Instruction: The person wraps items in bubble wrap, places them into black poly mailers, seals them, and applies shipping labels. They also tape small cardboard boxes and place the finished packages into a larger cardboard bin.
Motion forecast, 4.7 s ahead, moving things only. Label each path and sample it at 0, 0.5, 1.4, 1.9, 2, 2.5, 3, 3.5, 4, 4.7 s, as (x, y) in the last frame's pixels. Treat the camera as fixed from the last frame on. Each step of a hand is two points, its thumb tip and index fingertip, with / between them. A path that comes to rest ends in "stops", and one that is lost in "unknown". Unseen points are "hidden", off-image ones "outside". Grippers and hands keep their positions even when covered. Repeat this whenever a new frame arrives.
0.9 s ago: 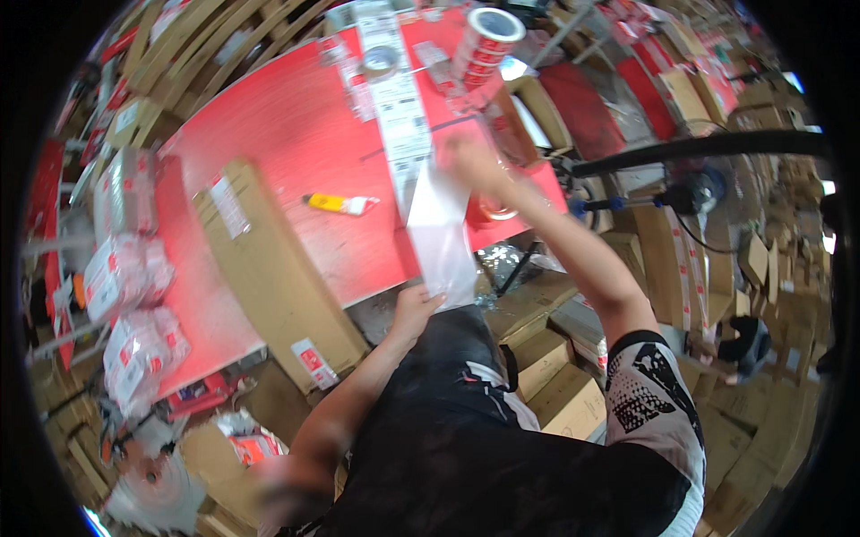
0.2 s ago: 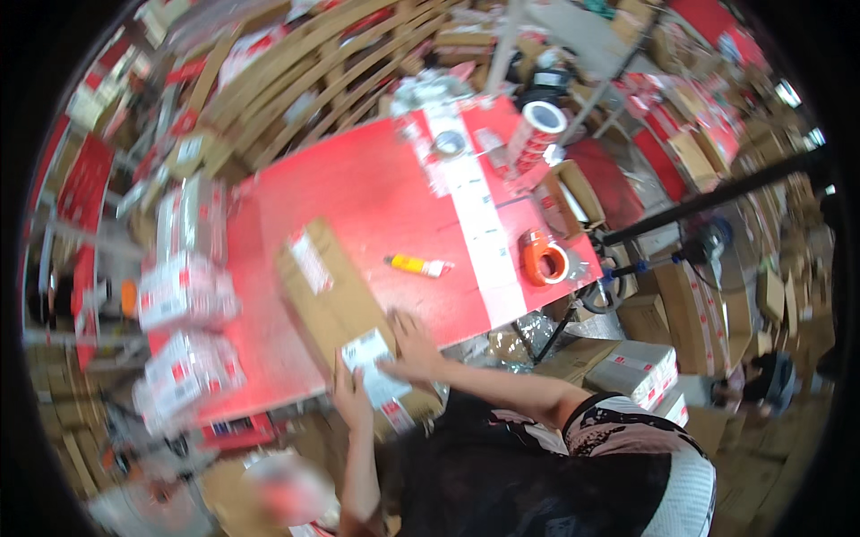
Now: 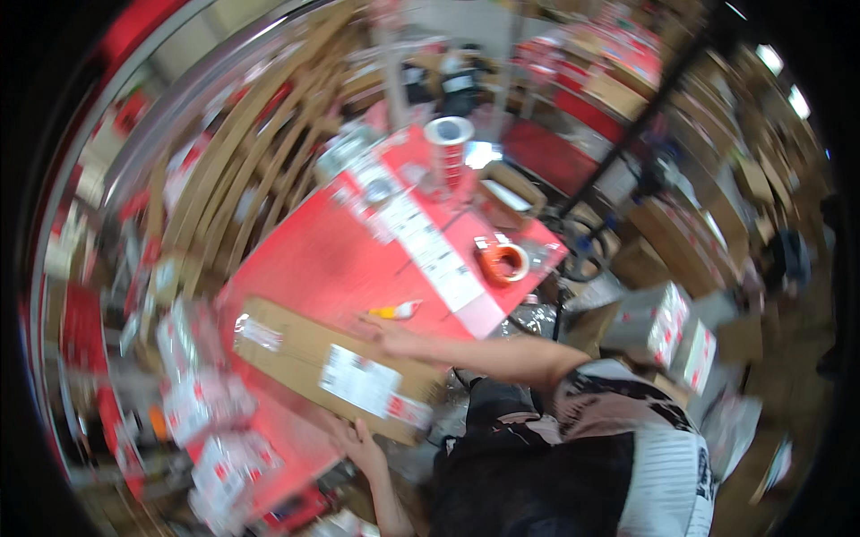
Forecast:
large bubble-wrapped pale green box: (693, 356) (693, 356) (705, 359) (742, 359) (639, 386) (346, 387) (349, 385) (349, 385) (349, 385) (356, 380)
long strip of shipping labels: (427, 248) (428, 247) (426, 241) (426, 241) (426, 241) (426, 241) (436, 261) (443, 259) (431, 251) (416, 242)
white shipping label: hidden hidden hidden hidden hidden (448, 291) (497, 339) (497, 326) (495, 328) (347, 387)
left hand: (354, 420)/(327, 408) (418, 437)/(415, 418) (497, 429)/(489, 415) (598, 418)/(607, 375) (573, 436)/(578, 384) (295, 411)/(293, 396) (501, 358)/(496, 349) (511, 356)/(513, 348) (506, 348)/(507, 340) (410, 472)/(411, 447)
right hand: (358, 357)/(351, 310) (477, 348)/(475, 345) (715, 367)/(724, 372) (814, 388)/(819, 334) (779, 391)/(769, 328) (388, 380)/(387, 342) (517, 377)/(513, 369) (512, 336)/(513, 330) (493, 296)/(492, 291) (349, 399)/(320, 355)

